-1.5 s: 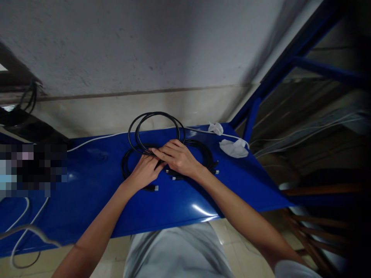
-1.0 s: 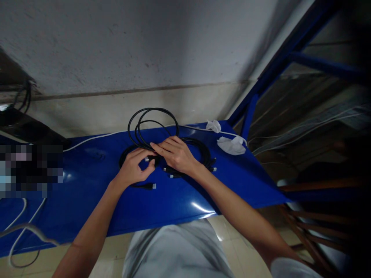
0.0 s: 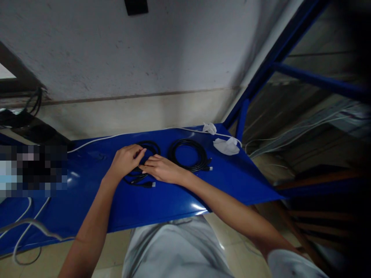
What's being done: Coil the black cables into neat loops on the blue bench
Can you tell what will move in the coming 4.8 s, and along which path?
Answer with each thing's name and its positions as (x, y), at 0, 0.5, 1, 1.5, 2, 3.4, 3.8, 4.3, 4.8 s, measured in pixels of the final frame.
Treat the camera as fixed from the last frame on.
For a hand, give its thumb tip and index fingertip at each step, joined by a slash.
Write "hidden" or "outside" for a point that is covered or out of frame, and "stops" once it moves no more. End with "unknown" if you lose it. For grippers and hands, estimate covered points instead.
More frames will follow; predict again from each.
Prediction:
black cable with large plug: (139, 171) (139, 171) (139, 171) (139, 171) (139, 171) (139, 171) (140, 167) (155, 172) (156, 173)
coiled black cable: (142, 158) (142, 158) (141, 159) (141, 159) (142, 160) (139, 159) (140, 159) (156, 163) (156, 166)
coiled black cable: (187, 154) (187, 154) (187, 154) (187, 154) (187, 154) (187, 154) (188, 157) (195, 148) (173, 139)
left hand: (144, 150)/(143, 153) (147, 152)/(148, 153) (147, 153)/(144, 159) (148, 156)/(144, 158) (150, 155)/(152, 152) (112, 145)/(111, 145) (132, 150)/(128, 150) (146, 151)/(143, 154) (143, 143)/(143, 142)
right hand: (146, 173)/(139, 168) (156, 154)/(153, 149) (160, 151)/(158, 154) (164, 141)/(161, 143) (153, 152)/(151, 153) (181, 169)/(180, 157) (192, 171)/(189, 168) (196, 155)/(195, 153) (176, 147)/(176, 143)

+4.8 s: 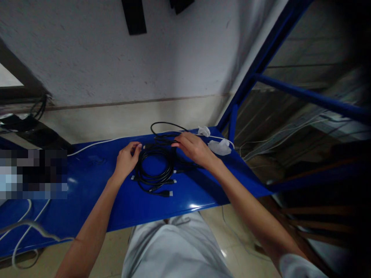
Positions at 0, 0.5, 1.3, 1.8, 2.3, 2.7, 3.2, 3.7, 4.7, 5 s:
coiled black cable: (169, 139) (151, 155) (155, 156) stops
left hand: (142, 145)/(141, 145) (144, 148)/(141, 143) (146, 154)/(145, 148) (145, 153)/(145, 149) (145, 153)/(145, 150) (144, 153)/(146, 149) (144, 154)/(148, 150) (145, 153)/(147, 147) (155, 158)/(157, 151) (156, 159)/(158, 155)
right hand: (173, 147)/(172, 144) (153, 173)/(152, 169) (160, 171)/(148, 166) (159, 168)/(153, 167) (161, 157)/(161, 159) (161, 155)/(162, 156) (159, 159)/(160, 161) (157, 163)/(156, 163) (158, 157)/(158, 155) (157, 159)/(158, 156)

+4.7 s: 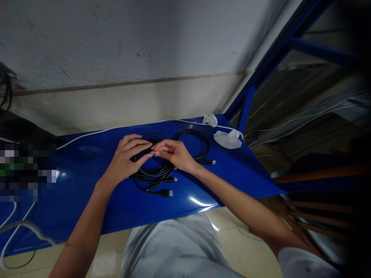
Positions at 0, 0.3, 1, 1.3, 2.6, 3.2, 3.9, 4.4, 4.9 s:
black cable with large plug: (152, 171) (152, 171) (152, 171) (152, 171) (152, 171) (152, 171) (157, 167) (161, 159) (161, 159)
coiled black cable: (191, 145) (191, 145) (191, 145) (191, 145) (191, 145) (194, 134) (155, 142) (158, 146) (158, 146)
left hand: (151, 154)/(154, 146) (152, 155)/(155, 150) (147, 149)/(150, 148) (114, 140)/(117, 140) (140, 149)/(144, 140) (147, 164)/(146, 141) (152, 171)/(153, 148) (141, 149)/(134, 137) (158, 136)/(163, 129)
right hand: (155, 154)/(155, 150) (154, 156)/(155, 151) (155, 153)/(155, 150) (159, 144)/(161, 143) (198, 161)/(194, 158) (199, 139)/(193, 135) (164, 148)/(156, 143) (164, 156)/(157, 153) (162, 159)/(157, 157)

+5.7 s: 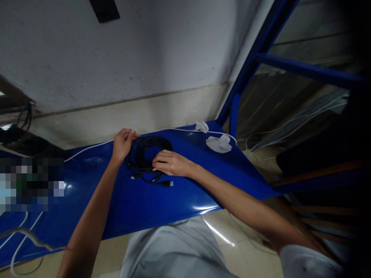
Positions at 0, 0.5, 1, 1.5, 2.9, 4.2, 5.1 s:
coiled black cable: (150, 154) (151, 154) (151, 153) (150, 153) (153, 154) (153, 154) (157, 157)
left hand: (136, 131)/(135, 134) (131, 135)/(130, 138) (112, 151)/(111, 151) unknown
right hand: (155, 169)/(155, 169) (155, 169)/(157, 168) (156, 168)/(152, 165) (155, 166)/(152, 164) (155, 160)/(152, 159) (159, 148)/(160, 154) (161, 145)/(159, 140)

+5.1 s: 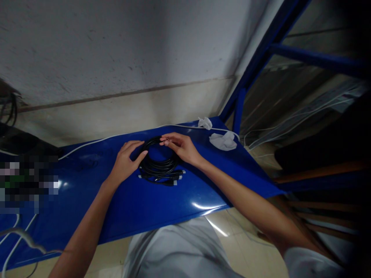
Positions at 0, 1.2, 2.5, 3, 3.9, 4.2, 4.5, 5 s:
left hand: (147, 152)/(146, 143) (154, 158)/(157, 155) (131, 149)/(133, 144) (164, 181)/(166, 164) (166, 183)/(162, 172) (167, 176)/(161, 171) (165, 174)/(160, 169) (161, 176)/(160, 161)
right hand: (164, 143)/(162, 138) (157, 157)/(154, 151) (169, 140)/(172, 135) (167, 148)/(170, 138) (167, 146)/(169, 142) (164, 144)/(166, 140) (160, 179)/(162, 163) (161, 181)/(165, 168)

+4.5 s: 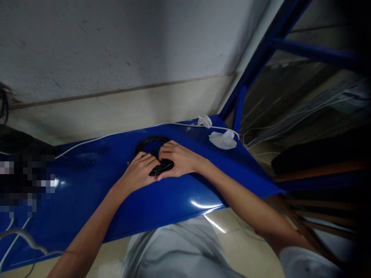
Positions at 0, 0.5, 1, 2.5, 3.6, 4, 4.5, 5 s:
coiled black cable: (156, 155) (158, 155) (166, 157) (173, 157) stops
left hand: (163, 173)/(158, 168) (159, 176)/(159, 159) (149, 161)/(148, 149) (152, 156)/(151, 162) (113, 148)/(103, 144) (128, 150)/(128, 141) (129, 150)/(134, 148) (127, 150)/(133, 147)
right hand: (159, 178)/(161, 162) (159, 180)/(163, 167) (162, 182)/(176, 170) (176, 126)/(183, 135) (182, 120)/(187, 131) (181, 122)/(186, 131) stops

